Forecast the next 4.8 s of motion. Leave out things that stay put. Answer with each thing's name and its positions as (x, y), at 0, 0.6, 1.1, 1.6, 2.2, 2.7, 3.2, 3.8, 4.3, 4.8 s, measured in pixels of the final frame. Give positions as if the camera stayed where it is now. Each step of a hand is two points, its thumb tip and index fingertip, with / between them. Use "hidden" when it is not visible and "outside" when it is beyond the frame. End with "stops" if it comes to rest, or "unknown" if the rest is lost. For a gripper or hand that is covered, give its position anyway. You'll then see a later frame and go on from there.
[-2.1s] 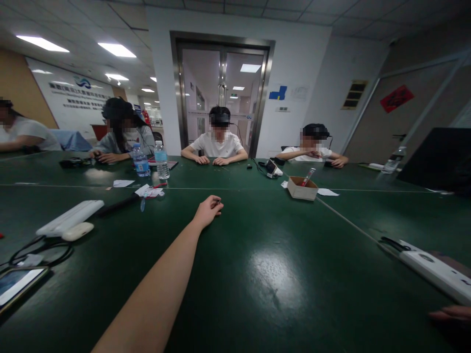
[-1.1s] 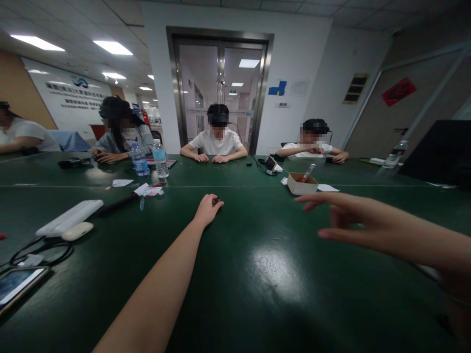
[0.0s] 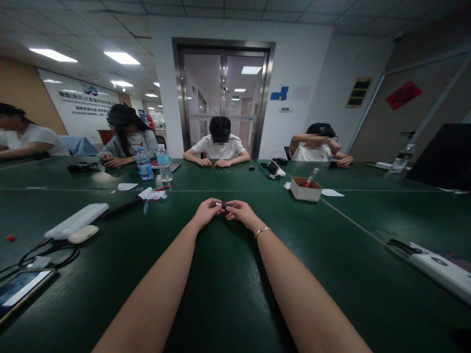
left hand: (222, 206)/(222, 203) (223, 204)/(221, 211) (223, 202)/(221, 208) (223, 203)/(221, 206) (222, 203)/(221, 210) (220, 200)/(220, 213) (223, 204)/(221, 206) stops

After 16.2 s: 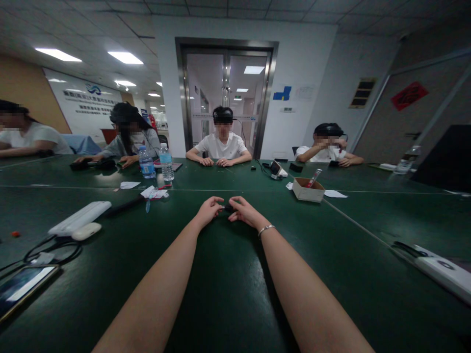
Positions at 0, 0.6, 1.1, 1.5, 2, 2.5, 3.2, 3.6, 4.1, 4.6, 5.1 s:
left hand: (221, 207)/(223, 202) (221, 207)/(224, 203) (223, 202)/(226, 208) (223, 209)/(223, 206) (225, 206)/(222, 210) (223, 203)/(219, 216) (221, 199)/(221, 215) (224, 206)/(224, 205) (225, 206)/(223, 210) (225, 204)/(222, 212) (224, 202)/(221, 214)

